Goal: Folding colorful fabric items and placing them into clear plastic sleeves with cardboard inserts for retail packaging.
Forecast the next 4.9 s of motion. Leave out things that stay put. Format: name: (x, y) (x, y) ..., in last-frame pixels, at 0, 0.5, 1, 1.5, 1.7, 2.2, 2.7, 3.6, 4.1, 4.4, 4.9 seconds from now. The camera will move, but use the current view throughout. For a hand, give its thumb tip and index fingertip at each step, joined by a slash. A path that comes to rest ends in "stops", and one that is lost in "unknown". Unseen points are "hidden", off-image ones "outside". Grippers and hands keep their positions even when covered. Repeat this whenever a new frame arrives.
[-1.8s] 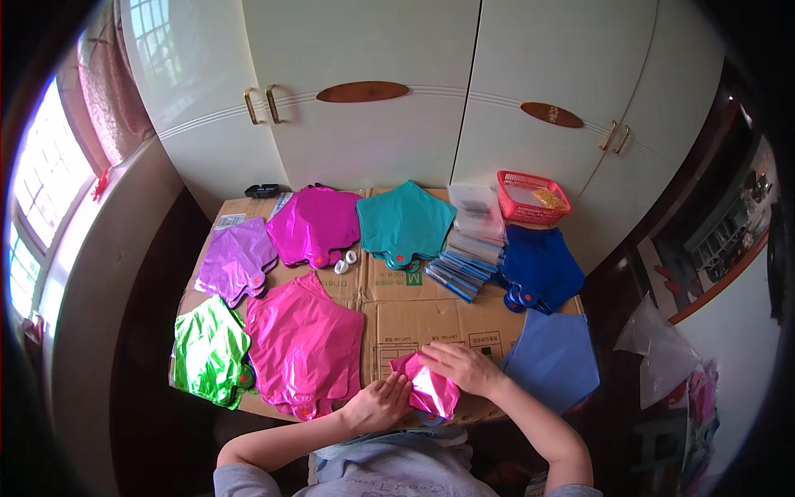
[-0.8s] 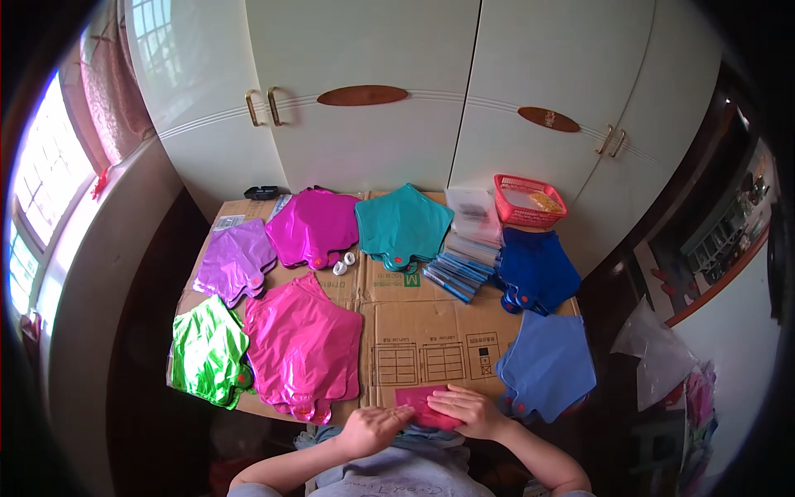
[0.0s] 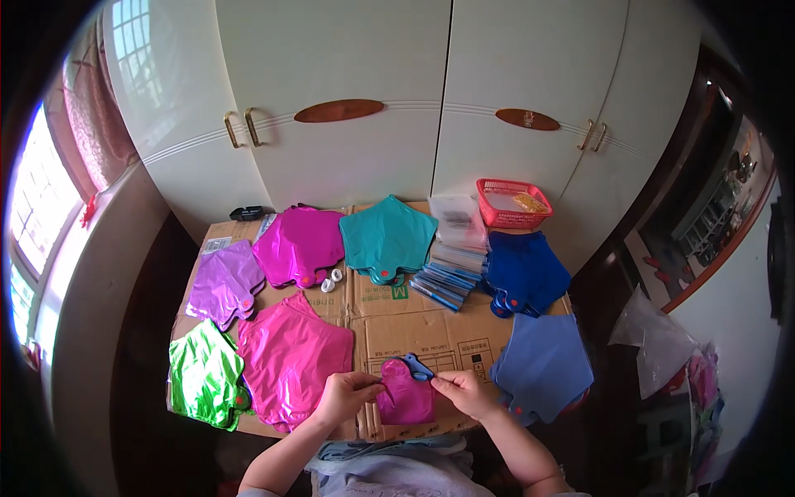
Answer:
folded pink foil balloon: (405, 393) (407, 391) (408, 389) (415, 380) (418, 378) (424, 381) (420, 380) (420, 385) (417, 387) (415, 387) (413, 393)
left hand: (382, 387)/(383, 383) (383, 386)/(381, 382) (385, 384)/(382, 381) (390, 369)/(388, 365) (392, 367)/(390, 359) (394, 377)/(394, 372) (393, 373)/(388, 368) (394, 389)/(396, 383) (390, 394)/(394, 386) (387, 397)/(394, 384) (419, 308)/(424, 304)
right hand: (430, 383)/(424, 382) (430, 379)/(429, 371) (426, 377)/(426, 369) (430, 358)/(429, 353) (431, 354)/(428, 347) (433, 352)/(430, 352) (429, 352)/(427, 347) (425, 359)/(421, 353) (426, 375)/(423, 363) (427, 380)/(422, 365) (421, 397)/(415, 376)

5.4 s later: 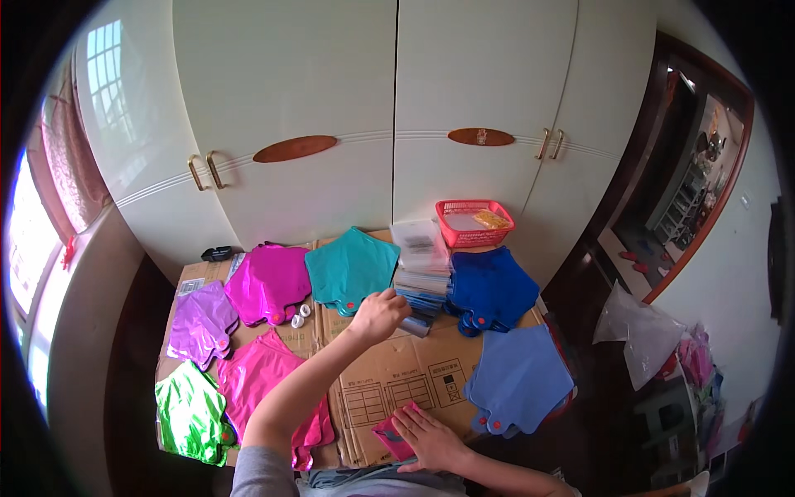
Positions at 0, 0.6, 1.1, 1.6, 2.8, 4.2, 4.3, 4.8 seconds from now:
folded pink foil balloon: (397, 435) (418, 397) (376, 399) stops
cardboard insert with blue flap: (410, 323) (371, 393) stops
small white ribbon coil: (298, 321) (298, 321) (298, 321) (298, 321) (298, 321) (305, 321) (323, 335) (377, 375)
left hand: (399, 317)/(401, 316) (337, 425)/(340, 419) (354, 443)/(351, 420) (358, 446)/(361, 418) (364, 455)/(366, 420) (399, 464)/(400, 424) (400, 465)/(401, 425) unknown
right hand: (398, 463)/(397, 417) (415, 398)/(413, 393) (371, 397)/(374, 380) (363, 399)/(378, 377) (387, 403)/(368, 373) (308, 323)/(312, 325) (328, 335)/(330, 335) (385, 381)/(387, 368)

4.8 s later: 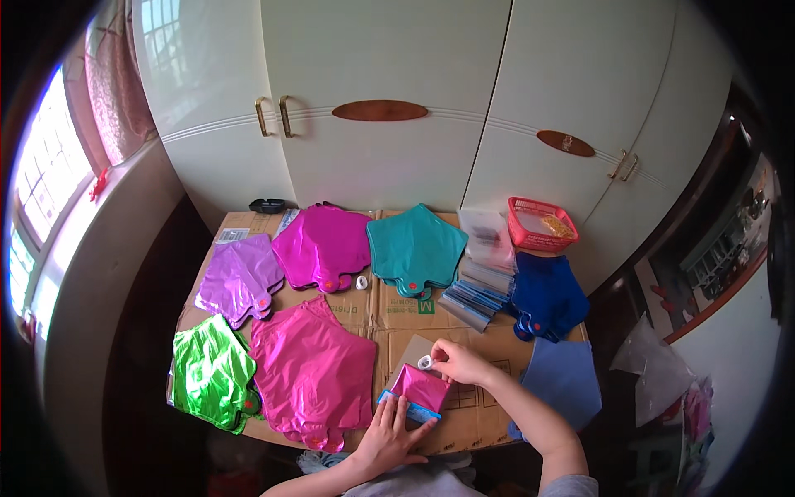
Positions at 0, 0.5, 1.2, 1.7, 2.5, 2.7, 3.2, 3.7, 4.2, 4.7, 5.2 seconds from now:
right hand: (432, 370)/(436, 357) (424, 377)/(428, 367) (445, 382)/(432, 383) (443, 393)/(433, 380) (441, 377)/(438, 380) (440, 381)/(440, 382) (444, 388)/(449, 390) (410, 363)/(407, 344) (397, 362)/(394, 341) (418, 380)/(407, 366) (411, 391)/(403, 366)

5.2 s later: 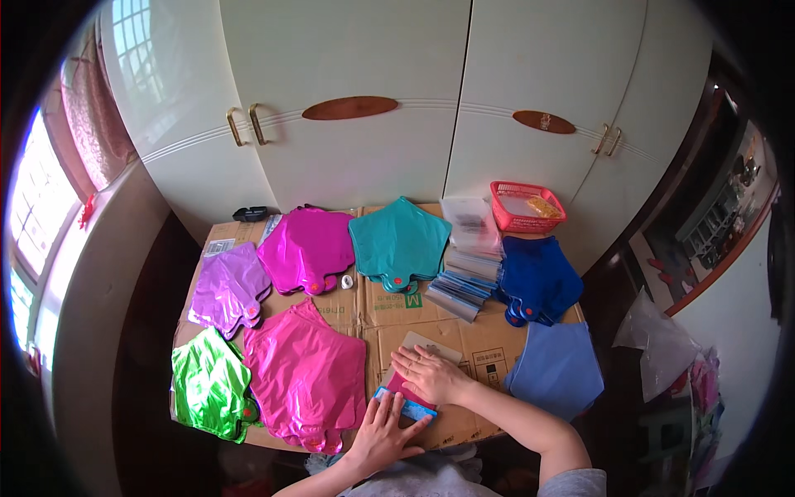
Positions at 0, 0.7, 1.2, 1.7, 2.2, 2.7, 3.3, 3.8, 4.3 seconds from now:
folded pink foil balloon: (412, 388) (410, 387) (416, 384) (415, 383) (404, 379) (410, 398) (421, 409) (422, 412) (425, 403)
cardboard insert with blue flap: (416, 376) (418, 375) (419, 376) (417, 372) (410, 372) (413, 391) (424, 401) (425, 405) (428, 395)
clear plastic sleeve: hidden hidden (465, 254) (456, 292) (474, 356) (471, 357) (466, 354) (458, 360) (449, 364)
left hand: (422, 449)/(431, 415) (395, 418)/(408, 404) (401, 418)/(410, 403) (400, 419)/(409, 411) (394, 414)/(402, 406) (394, 433)/(402, 424) (403, 440)/(409, 435) (403, 441)/(408, 438) (410, 434)/(417, 427)
right hand: (406, 386)/(395, 362) (404, 385)/(395, 364) (472, 261)/(470, 246) (468, 300)/(468, 299) (467, 373)/(471, 357) (468, 371)/(468, 366) (462, 370)/(460, 362) (452, 384)/(452, 383) (446, 387)/(441, 379)

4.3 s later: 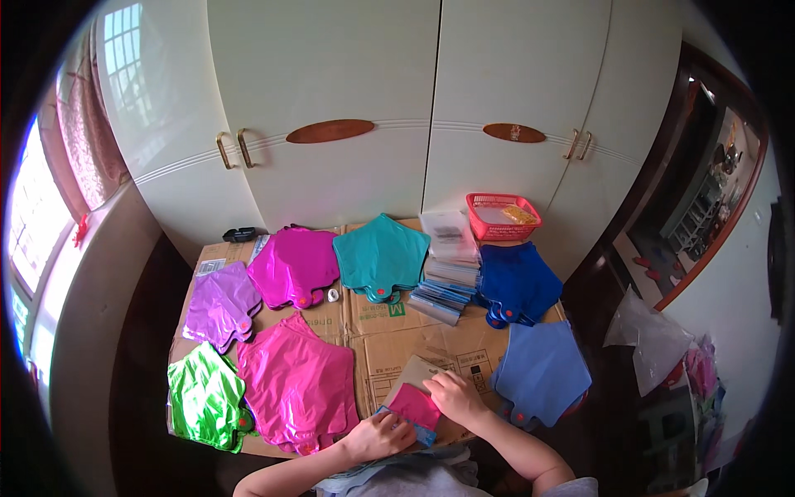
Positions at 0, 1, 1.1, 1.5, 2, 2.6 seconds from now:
folded pink foil balloon: (414, 406) (427, 382) (425, 378) (422, 373) stops
cardboard insert with blue flap: (416, 399) (428, 374) (426, 368) (423, 364) (422, 361) (419, 355)
clear plastic sleeve: (435, 368) (434, 345) (432, 343) (427, 342) (423, 348) (420, 346)
left hand: (402, 437)/(408, 429) (412, 420)/(423, 406) (407, 415)/(420, 402) (409, 410)/(417, 401) (386, 393)/(392, 391) (385, 392)/(386, 396)
right hand: (434, 391)/(428, 383) (445, 406)/(436, 385) (441, 406)/(433, 386) (441, 402)/(431, 391) (445, 399)/(431, 391) (438, 397)/(431, 389)

